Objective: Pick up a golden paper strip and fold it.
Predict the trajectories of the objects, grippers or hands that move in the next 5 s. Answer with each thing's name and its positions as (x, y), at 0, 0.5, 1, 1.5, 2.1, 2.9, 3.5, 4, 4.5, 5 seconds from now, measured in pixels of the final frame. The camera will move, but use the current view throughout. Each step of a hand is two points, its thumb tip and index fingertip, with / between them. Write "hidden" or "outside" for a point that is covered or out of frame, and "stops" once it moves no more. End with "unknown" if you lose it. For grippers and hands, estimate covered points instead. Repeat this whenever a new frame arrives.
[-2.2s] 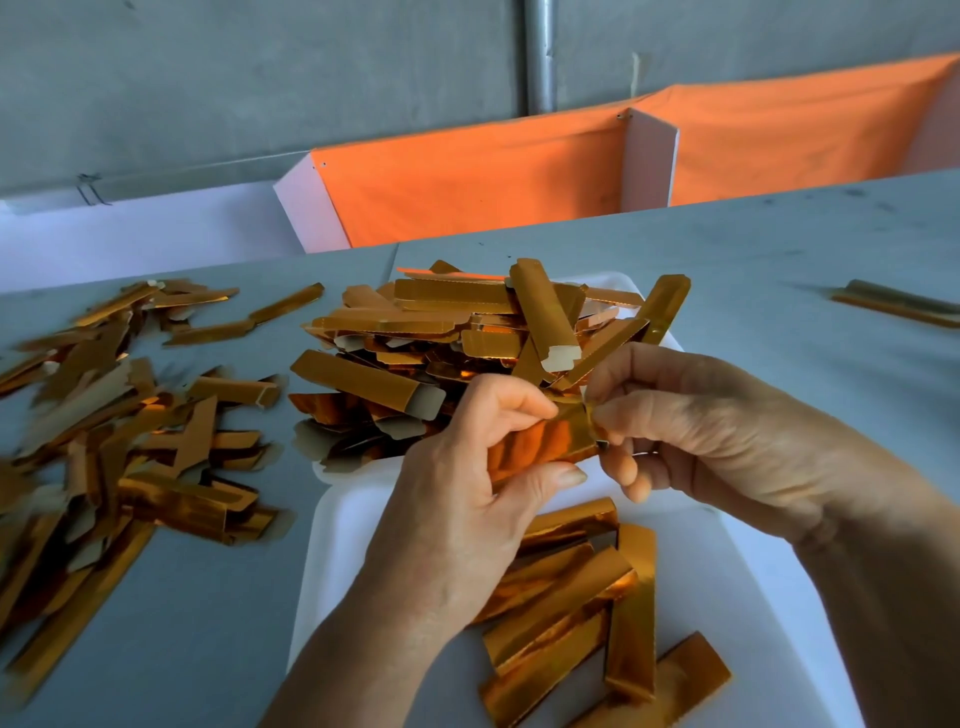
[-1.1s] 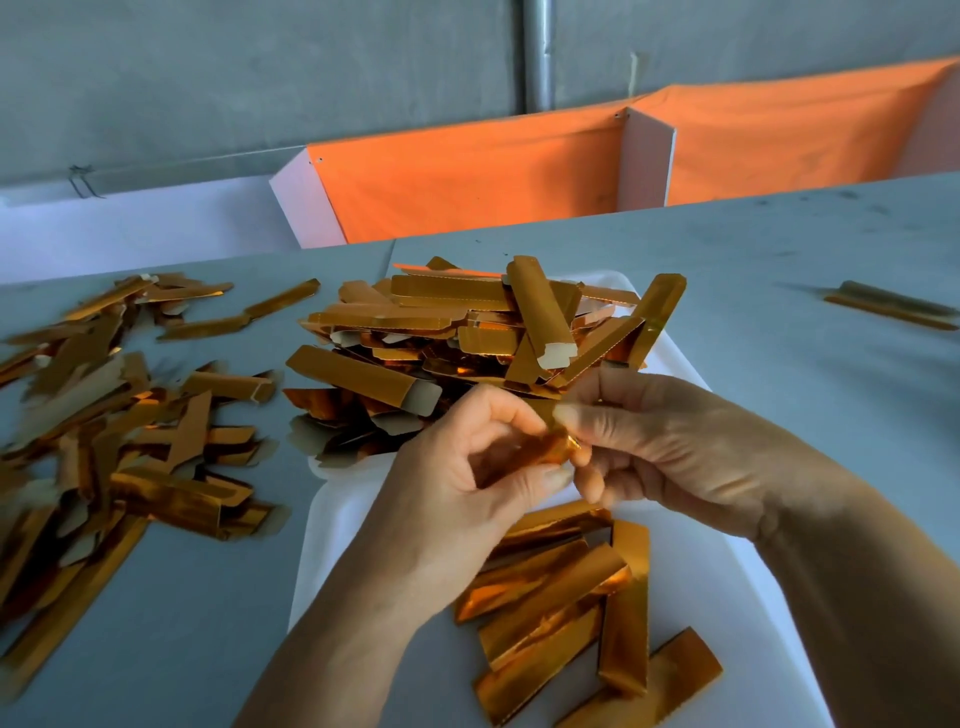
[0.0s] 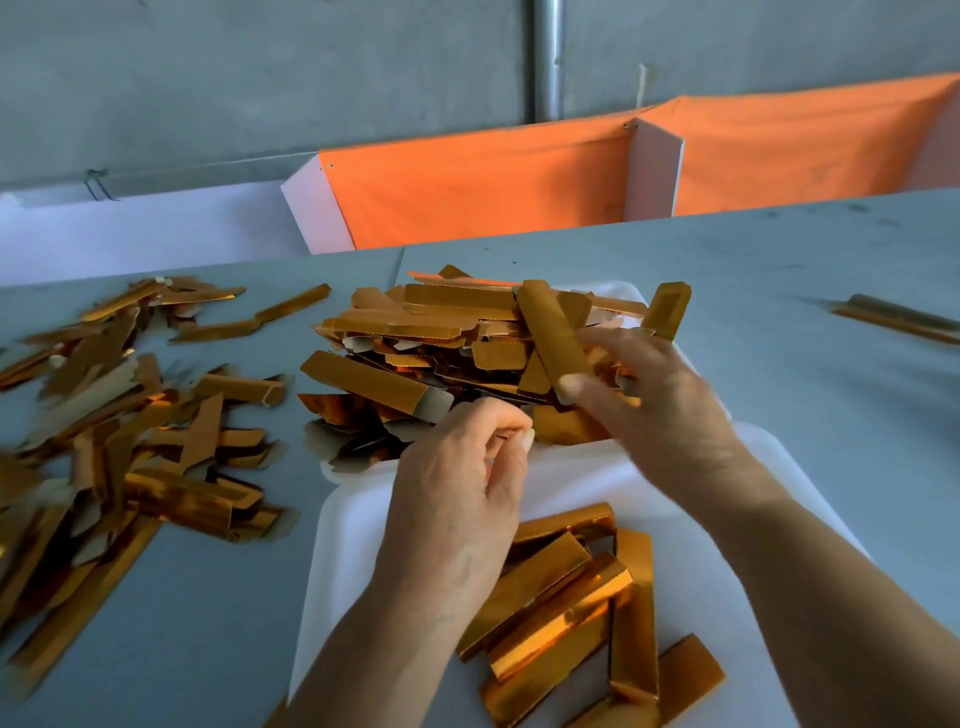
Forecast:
golden paper strip: (552, 338) (567, 318) (510, 403) (564, 430) (562, 413) (542, 479) (563, 411) (560, 424) (562, 428) (554, 433)
left hand: (528, 429)/(537, 416) (524, 407)/(526, 382) (516, 418)/(532, 370) (546, 437)/(589, 419) (550, 427)/(586, 428) (541, 421)/(605, 436) (553, 427)/(590, 407) (618, 461)/(556, 353) (587, 449)/(569, 393) (604, 455)/(583, 412)
right hand: (564, 367)/(569, 328) (582, 351)/(616, 313) (571, 361)/(550, 371) (590, 365)/(567, 347) (595, 361)/(602, 384) (615, 388)/(599, 382) (621, 357)/(598, 346) (595, 375)/(593, 389) (610, 386)/(600, 365) (603, 429)/(577, 420)

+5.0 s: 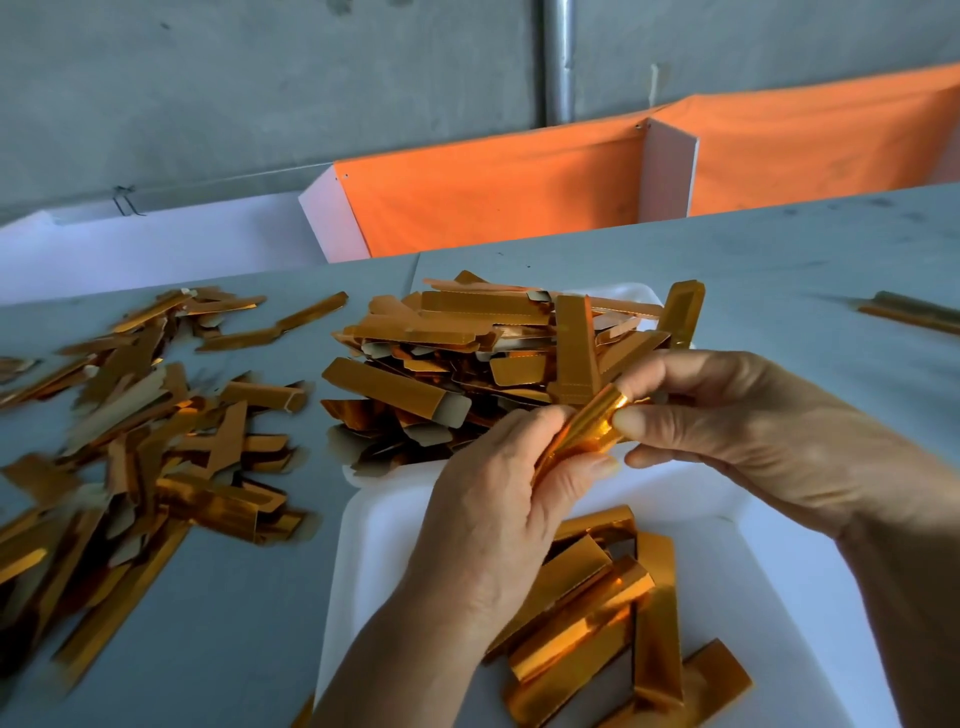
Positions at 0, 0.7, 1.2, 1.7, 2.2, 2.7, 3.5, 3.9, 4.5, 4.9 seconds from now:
golden paper strip: (574, 437) (590, 443) (602, 450) (598, 467) (604, 470) (584, 460) (569, 461) (572, 471) (579, 477) (579, 482)
left hand: (625, 459)/(602, 416) (611, 458)/(626, 411) (611, 466)/(622, 413) (642, 482)/(642, 383) (600, 454)/(634, 424) (614, 477)/(633, 422) (620, 471)/(618, 406) (628, 481)/(625, 414) (626, 498)/(637, 412) (628, 498)/(633, 432)
right hand: (623, 433)/(597, 424) (633, 412)/(610, 409) (643, 407)/(625, 415) (644, 449)/(612, 431) (635, 453)/(618, 451) (671, 458)/(611, 421) (639, 394)/(608, 407) (621, 440)/(615, 422) (646, 460)/(615, 438) (626, 477)/(610, 448)

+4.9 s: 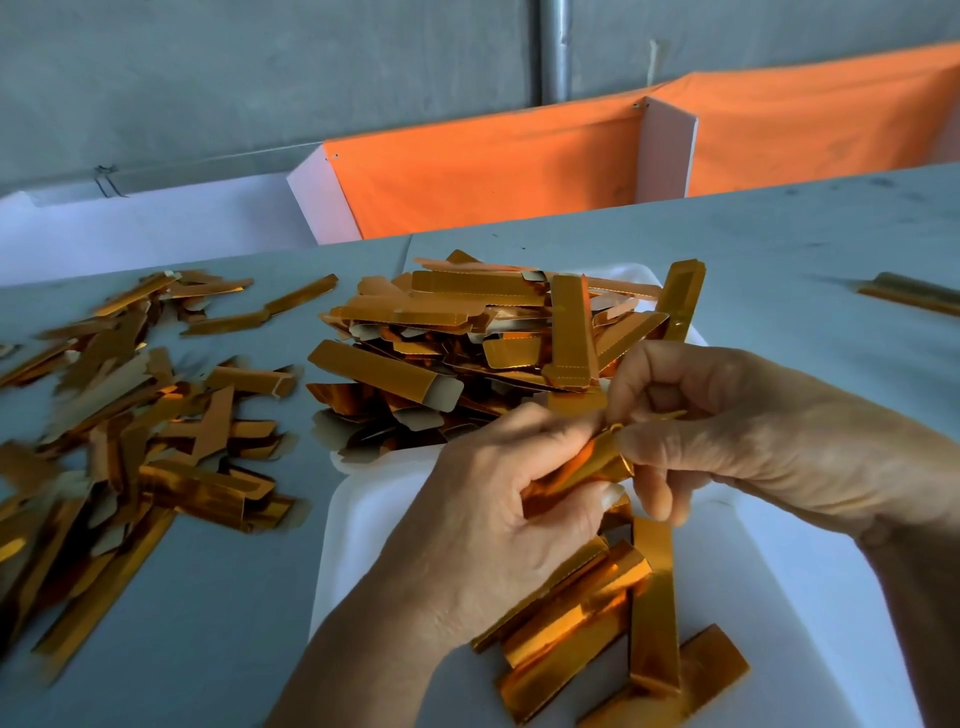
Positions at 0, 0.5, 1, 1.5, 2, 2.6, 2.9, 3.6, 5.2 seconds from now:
golden paper strip: (576, 467) (580, 466) (586, 472) (588, 470) (592, 458) (563, 452) (560, 459) (570, 427) (584, 439)
left hand: (627, 483)/(633, 414) (632, 475)/(643, 389) (647, 480)/(643, 385) (652, 471)/(641, 447) (645, 455)/(639, 465) (620, 469)/(576, 327) (624, 480)/(585, 344) (597, 466)/(577, 390) (574, 417)/(634, 428)
right hand: (626, 461)/(609, 431) (628, 448)/(619, 436) (630, 458)/(623, 433) (633, 427)/(608, 421) (606, 423)/(602, 413) (597, 435)/(594, 434) (575, 439)/(580, 441) (630, 392)/(602, 397) (603, 361)/(596, 351)

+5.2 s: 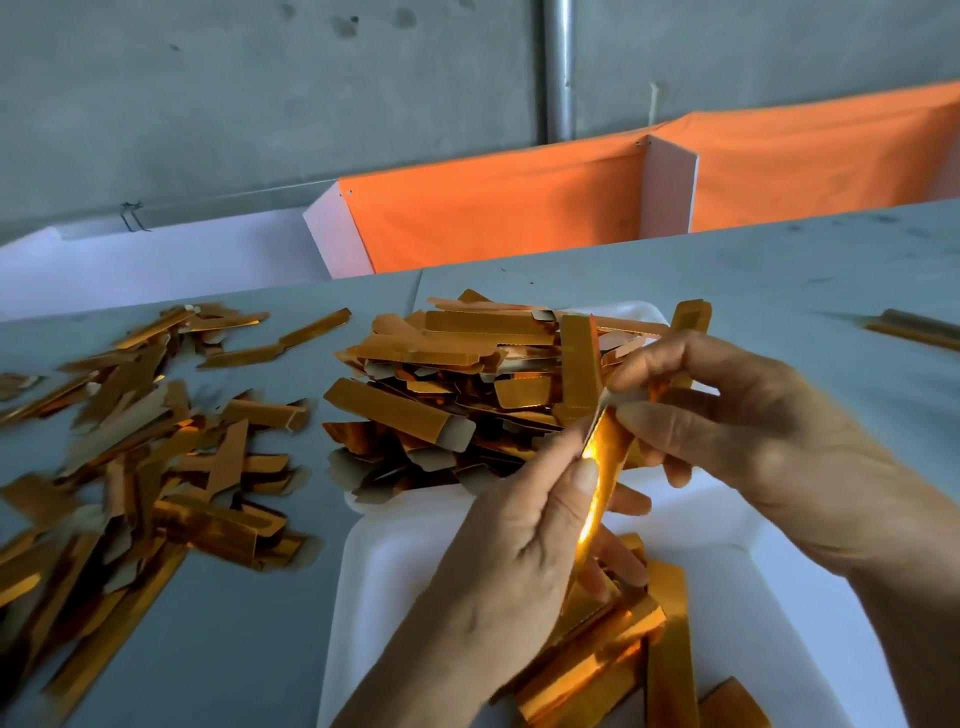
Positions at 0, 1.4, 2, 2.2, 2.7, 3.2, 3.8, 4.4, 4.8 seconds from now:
golden paper strip: (597, 488) (612, 450) (605, 443) (598, 451) (602, 442) (587, 507) (609, 464) (595, 454) (588, 456)
left hand: (587, 466)/(646, 477) (617, 465)/(651, 448) (621, 480)/(647, 402) (625, 477)/(656, 410) (600, 469)/(637, 417) (604, 477)/(624, 431) (644, 478)/(609, 384) (629, 475)/(617, 420) (630, 482)/(606, 410)
right hand: (614, 412)/(607, 401) (641, 438)/(625, 447) (611, 448)/(612, 446) (643, 436)/(606, 451) (619, 438)/(610, 460) (620, 433)/(607, 412) (618, 404)/(606, 434) (660, 419)/(636, 413) (660, 432)/(640, 424)

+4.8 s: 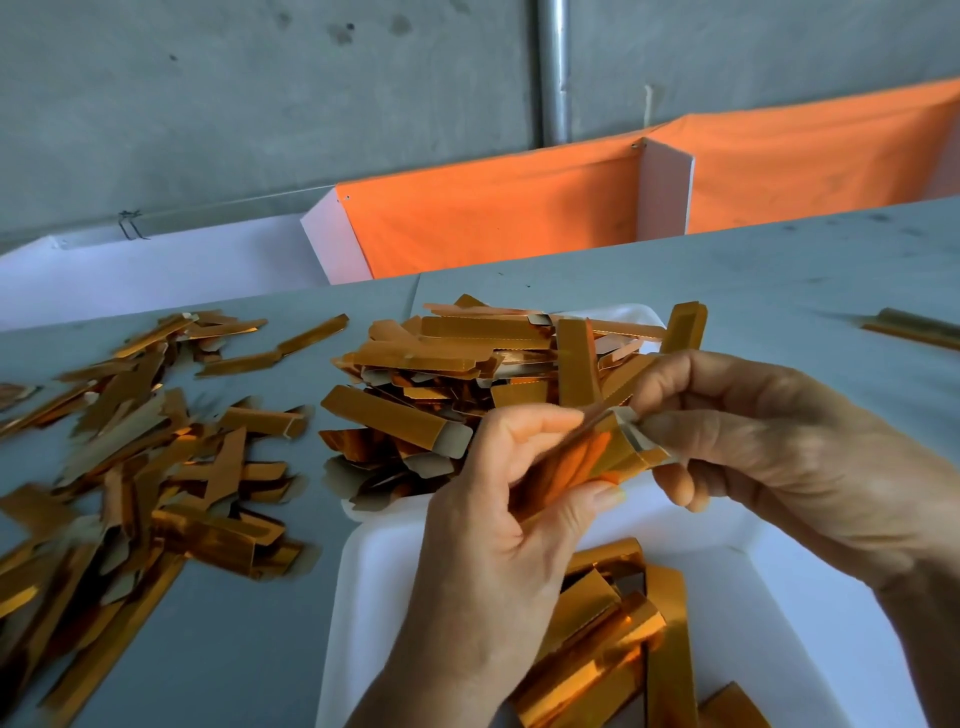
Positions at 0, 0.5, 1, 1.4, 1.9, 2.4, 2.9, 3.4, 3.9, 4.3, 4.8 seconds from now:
left hand: (624, 488)/(599, 416) (602, 477)/(576, 376) (564, 467)/(565, 386) (603, 482)/(578, 382) (595, 482)/(606, 390) (587, 470)/(599, 382) (600, 473)/(602, 383) (604, 474)/(604, 389) (603, 472)/(605, 394) (612, 480)/(613, 392) (605, 483)/(601, 462)
right hand: (653, 437)/(633, 429) (598, 430)/(603, 447) (590, 464)/(588, 455) (598, 468)/(589, 451) (621, 456)/(585, 446) (632, 468)/(588, 444) (637, 451)/(621, 447) (609, 439)/(602, 441) (647, 404)/(598, 424) (652, 472)/(613, 440) (638, 460)/(619, 445)

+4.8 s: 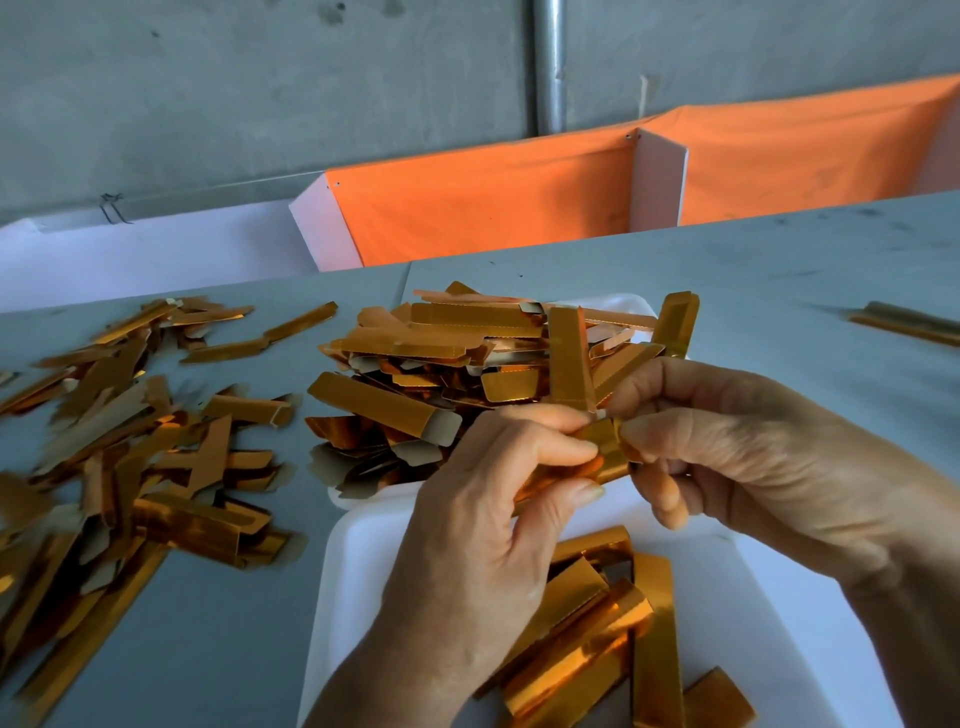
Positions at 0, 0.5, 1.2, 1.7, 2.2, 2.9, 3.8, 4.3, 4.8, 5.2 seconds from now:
golden paper strip: (579, 462) (581, 456) (574, 456) (583, 454) (581, 464) (589, 456) (560, 441) (558, 477) stops
left hand: (595, 470)/(591, 449) (582, 459)/(580, 445) (588, 463)/(577, 434) (581, 460)/(584, 441) (587, 465)/(591, 438) (610, 478)/(587, 412) (559, 463)/(578, 426) (590, 485)/(607, 450) (592, 468)/(597, 451) (523, 392)/(579, 454)
right hand: (629, 447)/(610, 432) (619, 437)/(619, 423) (601, 424)/(610, 415) (601, 422)/(611, 424) (583, 407)/(517, 381) (612, 396)/(626, 437) (623, 371)/(595, 380) (617, 368)/(572, 390) (594, 367)/(553, 388) (597, 366)/(546, 402)

